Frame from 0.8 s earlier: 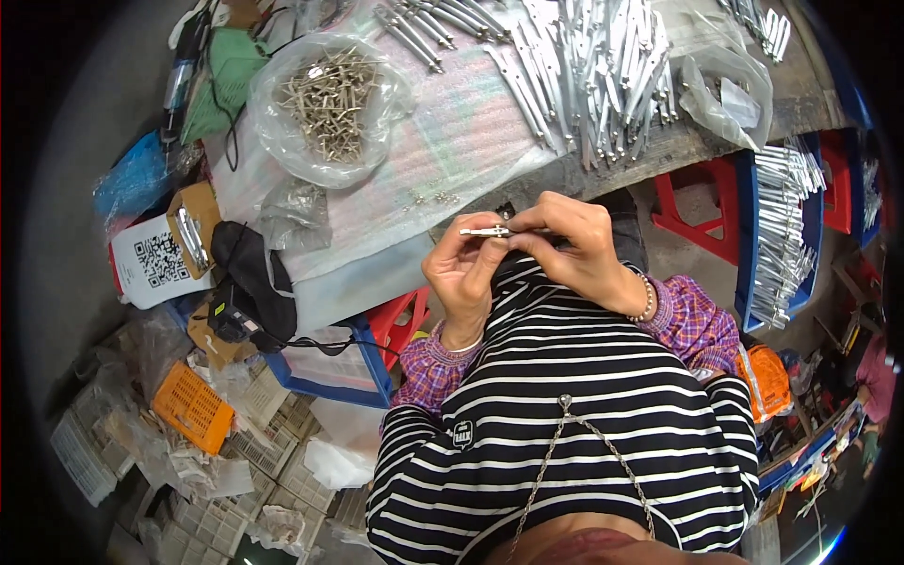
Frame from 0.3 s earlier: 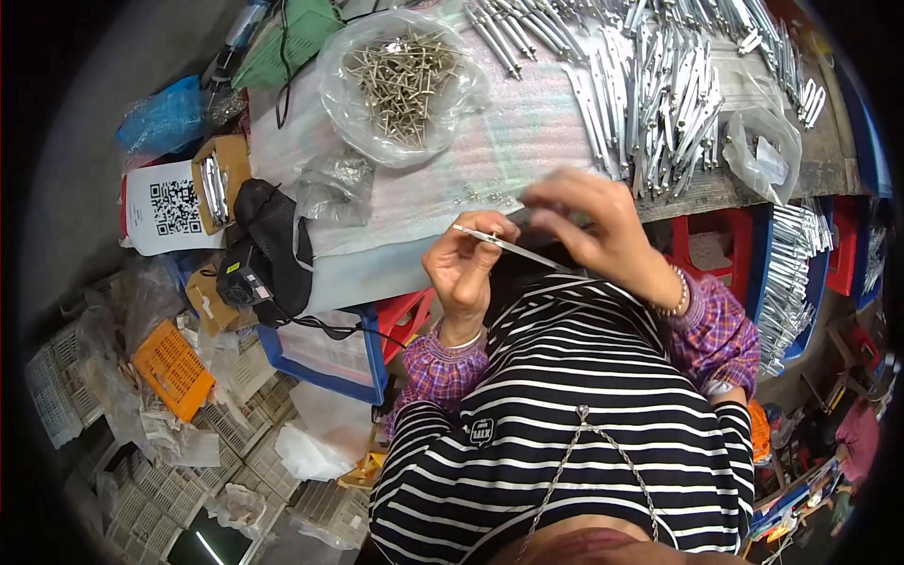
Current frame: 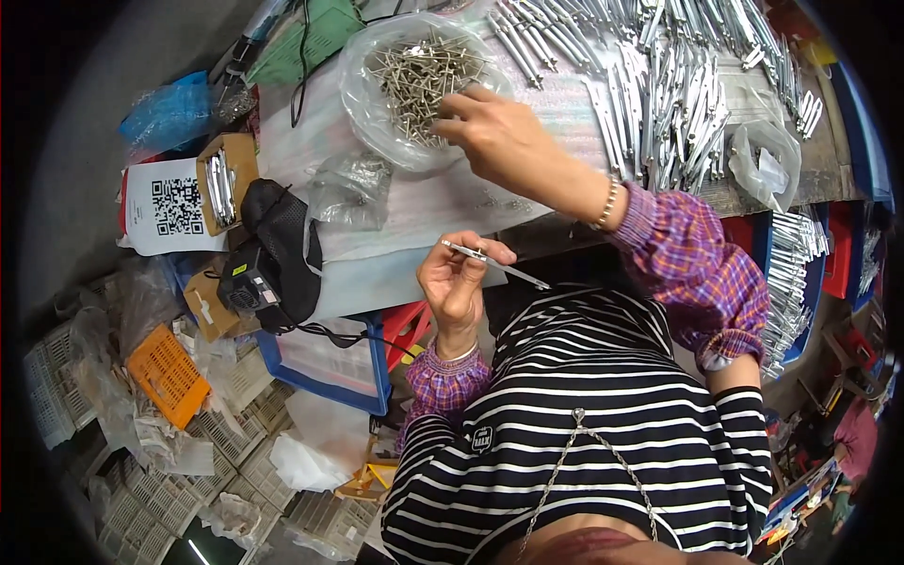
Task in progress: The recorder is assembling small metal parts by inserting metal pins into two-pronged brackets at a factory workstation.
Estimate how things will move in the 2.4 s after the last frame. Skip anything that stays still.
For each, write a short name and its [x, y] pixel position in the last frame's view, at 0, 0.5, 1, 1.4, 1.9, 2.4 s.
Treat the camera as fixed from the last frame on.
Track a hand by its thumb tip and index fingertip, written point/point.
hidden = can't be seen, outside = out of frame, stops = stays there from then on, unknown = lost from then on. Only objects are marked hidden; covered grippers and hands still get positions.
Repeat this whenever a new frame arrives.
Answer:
silver two-pronged metal bracket: [494, 264] [485, 261] [493, 256] [498, 248] [500, 247] [554, 239]
left hand: [481, 257]/[480, 242] [473, 254]/[473, 235] [480, 247]/[480, 231] [483, 240]/[483, 225] [483, 234]/[486, 222] [543, 228]/[545, 216]
right hand: [469, 139]/[448, 130] [446, 140]/[439, 133] [446, 142]/[453, 143] [447, 129]/[444, 125] [465, 159]/[465, 150] [600, 234]/[593, 213]

